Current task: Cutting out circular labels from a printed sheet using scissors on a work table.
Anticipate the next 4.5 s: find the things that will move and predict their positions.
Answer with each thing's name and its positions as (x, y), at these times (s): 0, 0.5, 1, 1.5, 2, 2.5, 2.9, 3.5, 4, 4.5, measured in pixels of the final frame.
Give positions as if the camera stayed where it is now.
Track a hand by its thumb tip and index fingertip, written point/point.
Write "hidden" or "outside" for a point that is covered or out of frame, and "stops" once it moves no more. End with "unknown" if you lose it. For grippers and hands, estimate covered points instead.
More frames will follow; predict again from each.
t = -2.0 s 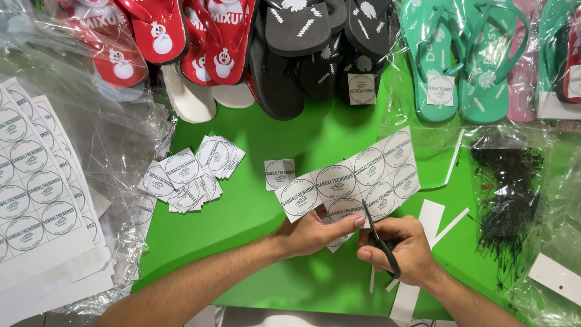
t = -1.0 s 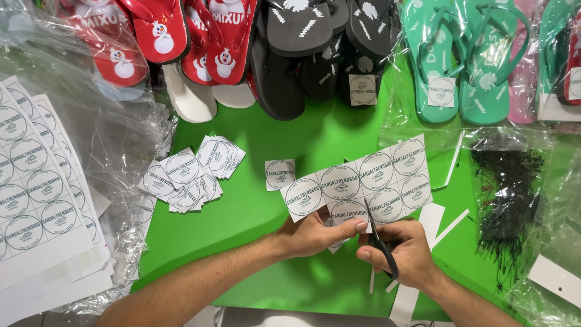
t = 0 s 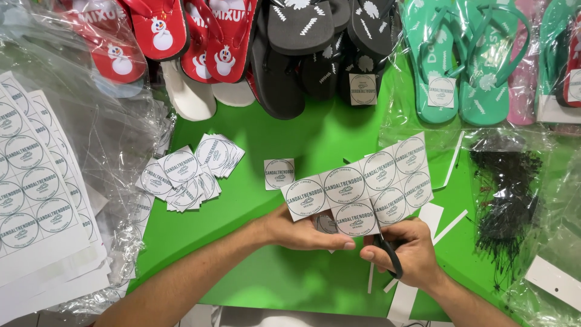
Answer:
printed label sheet: (365, 186) (358, 203) (357, 196) (341, 158) (344, 160) (344, 159) (345, 164) stops
left hand: (349, 223)/(351, 236) (317, 182)/(337, 177) (319, 218)/(320, 219) (340, 195)/(336, 172) (347, 201)/(340, 180) (344, 198)/(337, 179) (348, 205)/(343, 181) stops
right hand: (363, 253)/(369, 252) (363, 271)/(371, 266) (354, 264)/(350, 244) (355, 252)/(357, 240) (352, 250)/(355, 244) (353, 254)/(349, 235) (350, 250)/(353, 247) (352, 246)/(357, 247) (351, 249)/(352, 242) (352, 251)/(352, 243)

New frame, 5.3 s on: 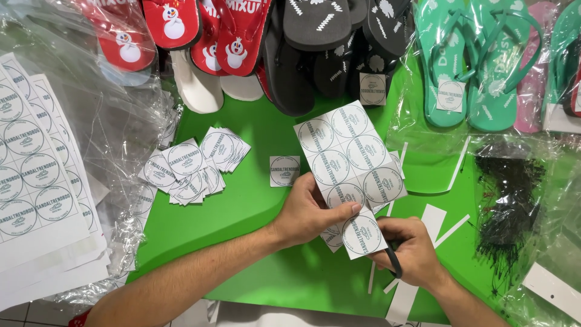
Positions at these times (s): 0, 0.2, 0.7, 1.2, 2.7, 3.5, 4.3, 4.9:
printed label sheet: (350, 170) (351, 171) (347, 167) (351, 169) (354, 177) (349, 178) (352, 180) (353, 182)

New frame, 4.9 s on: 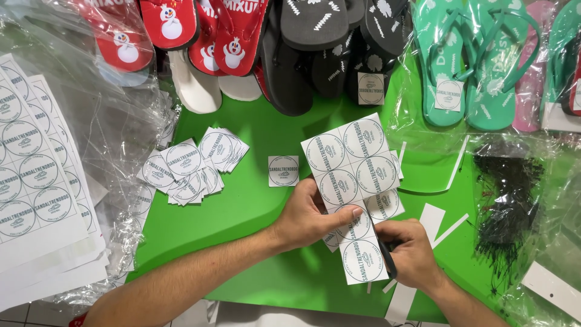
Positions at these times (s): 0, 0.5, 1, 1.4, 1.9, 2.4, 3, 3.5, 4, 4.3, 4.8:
printed label sheet: (351, 182) (351, 182) (351, 182) (348, 185) (350, 192) (347, 186) (351, 192) stops
left hand: (359, 212)/(358, 197) (353, 200)/(352, 181) (354, 201)/(354, 188) (353, 203)/(353, 192) (357, 211)/(354, 198) (354, 205)/(354, 193) (356, 208)/(357, 199) stops

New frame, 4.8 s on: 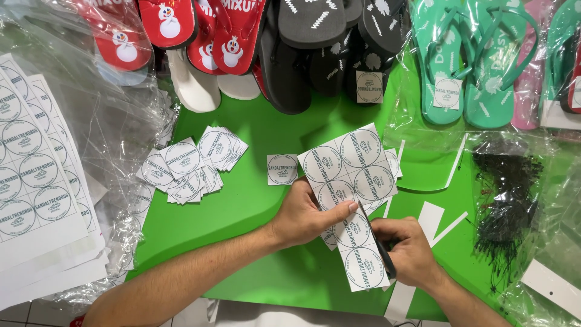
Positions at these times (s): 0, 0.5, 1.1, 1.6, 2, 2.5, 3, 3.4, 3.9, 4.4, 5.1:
printed label sheet: (350, 192) (349, 193) (351, 197) (352, 199) (351, 200) (352, 202) (353, 201) (354, 202) (354, 205) stops
right hand: (354, 249)/(351, 239) (353, 250)/(350, 239) (354, 251)/(352, 243) (354, 250)/(352, 241) (355, 252)/(352, 242) (354, 252)/(351, 241) (356, 250)/(358, 232) (357, 248)/(367, 242) (356, 253)/(358, 237) stops

